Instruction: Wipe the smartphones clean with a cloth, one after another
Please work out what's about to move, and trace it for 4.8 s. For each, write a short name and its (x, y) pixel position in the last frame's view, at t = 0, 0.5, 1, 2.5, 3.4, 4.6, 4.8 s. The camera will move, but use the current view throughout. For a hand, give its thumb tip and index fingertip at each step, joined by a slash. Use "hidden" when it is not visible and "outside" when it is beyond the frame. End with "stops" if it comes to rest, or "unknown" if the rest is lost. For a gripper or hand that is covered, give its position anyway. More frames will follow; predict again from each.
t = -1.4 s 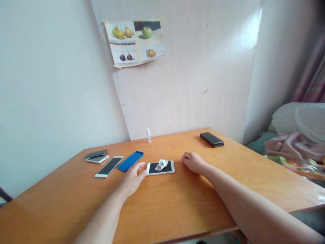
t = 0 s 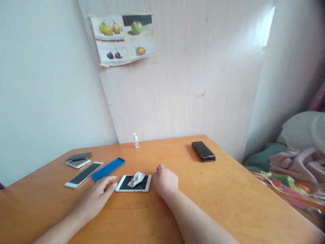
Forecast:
white smartphone: (134, 184) (134, 184) (136, 185) (155, 170) (152, 168) (158, 166) (159, 166)
small white cloth: (136, 180) (136, 180) (136, 180) hidden hidden (154, 163) hidden
left hand: (116, 184)/(117, 179) (119, 184)/(122, 177) (127, 187)/(131, 175) (161, 181)/(162, 166) (165, 185)/(167, 168) (160, 178)/(160, 165) (159, 174)/(155, 162)
right hand: (159, 171)/(158, 173) (156, 175)/(157, 171) (144, 200)/(152, 181) (161, 180)/(168, 174) (161, 179)/(168, 174) (160, 177)/(171, 171) (160, 179)/(171, 171)

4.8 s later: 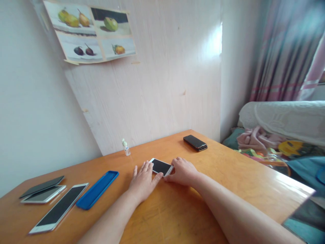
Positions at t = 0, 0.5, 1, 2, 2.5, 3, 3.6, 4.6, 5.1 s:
small white cloth: hidden hidden hidden (153, 163) hidden hidden (152, 165) (162, 166) (156, 165)
left hand: (163, 175)/(154, 164) (163, 175)/(157, 165) (164, 177)/(160, 168) (165, 176)/(159, 165) (167, 177)/(162, 165) (170, 180)/(165, 165) (165, 175)/(159, 164) (172, 180)/(169, 165) (168, 177)/(165, 164)

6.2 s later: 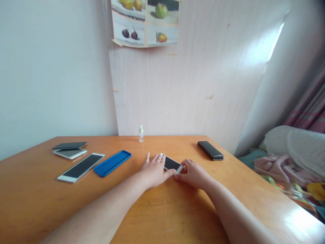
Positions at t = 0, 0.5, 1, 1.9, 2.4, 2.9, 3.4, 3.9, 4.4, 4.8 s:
left hand: (177, 171)/(167, 158) (181, 177)/(170, 161) (184, 184)/(175, 166) (186, 192)/(179, 170) (185, 186)/(179, 166) (178, 176)/(171, 160) (173, 168)/(165, 155) (182, 175)/(178, 162) (187, 182)/(185, 166) (182, 177)/(171, 161)

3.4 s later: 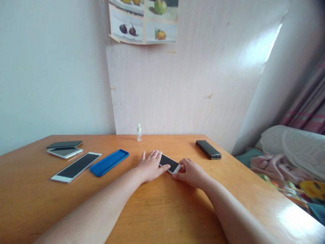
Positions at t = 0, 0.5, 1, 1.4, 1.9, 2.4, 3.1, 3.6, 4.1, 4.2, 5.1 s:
small white cloth: hidden hidden hidden hidden hidden hidden (159, 162) (156, 159) (157, 157) (157, 157) (160, 155)
left hand: (171, 167)/(164, 154) (180, 174)/(176, 161) (185, 181)/(183, 165) (180, 176)/(170, 160) (176, 175)/(163, 158) (175, 181)/(163, 161) (174, 188)/(164, 165) (171, 184)/(162, 164) (172, 177)/(165, 163) (182, 186)/(177, 169) (173, 169)/(168, 158)

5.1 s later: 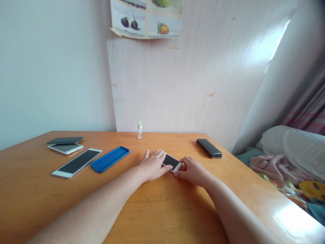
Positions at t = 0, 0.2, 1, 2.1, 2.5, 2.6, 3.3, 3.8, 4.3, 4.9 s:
small white cloth: (161, 152) (156, 151) (168, 156) (166, 156) (172, 160) (164, 156) (162, 156) (161, 156) (160, 158) (164, 159)
left hand: (173, 167)/(168, 155) (170, 165)/(163, 152) (177, 167)/(173, 156) (177, 169)/(172, 156) (181, 175)/(175, 158) (176, 170)/(168, 155) (177, 172)/(167, 157) (176, 174)/(165, 158) (176, 175)/(163, 159) (180, 179)/(168, 162)

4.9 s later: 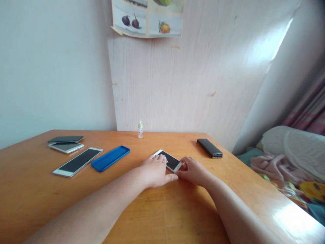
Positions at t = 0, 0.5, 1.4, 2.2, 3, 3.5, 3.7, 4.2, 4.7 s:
small white cloth: (165, 159) (169, 162) (169, 160) (179, 164) (163, 152) (162, 152) (164, 153) (160, 152) (173, 157)
left hand: (180, 179)/(168, 161) (183, 182)/(173, 163) (183, 179)/(174, 160) (187, 181)/(182, 164) (174, 166)/(167, 153) (174, 165)/(168, 153) (176, 167)/(170, 154) (172, 161)/(164, 151) (182, 170)/(177, 160)

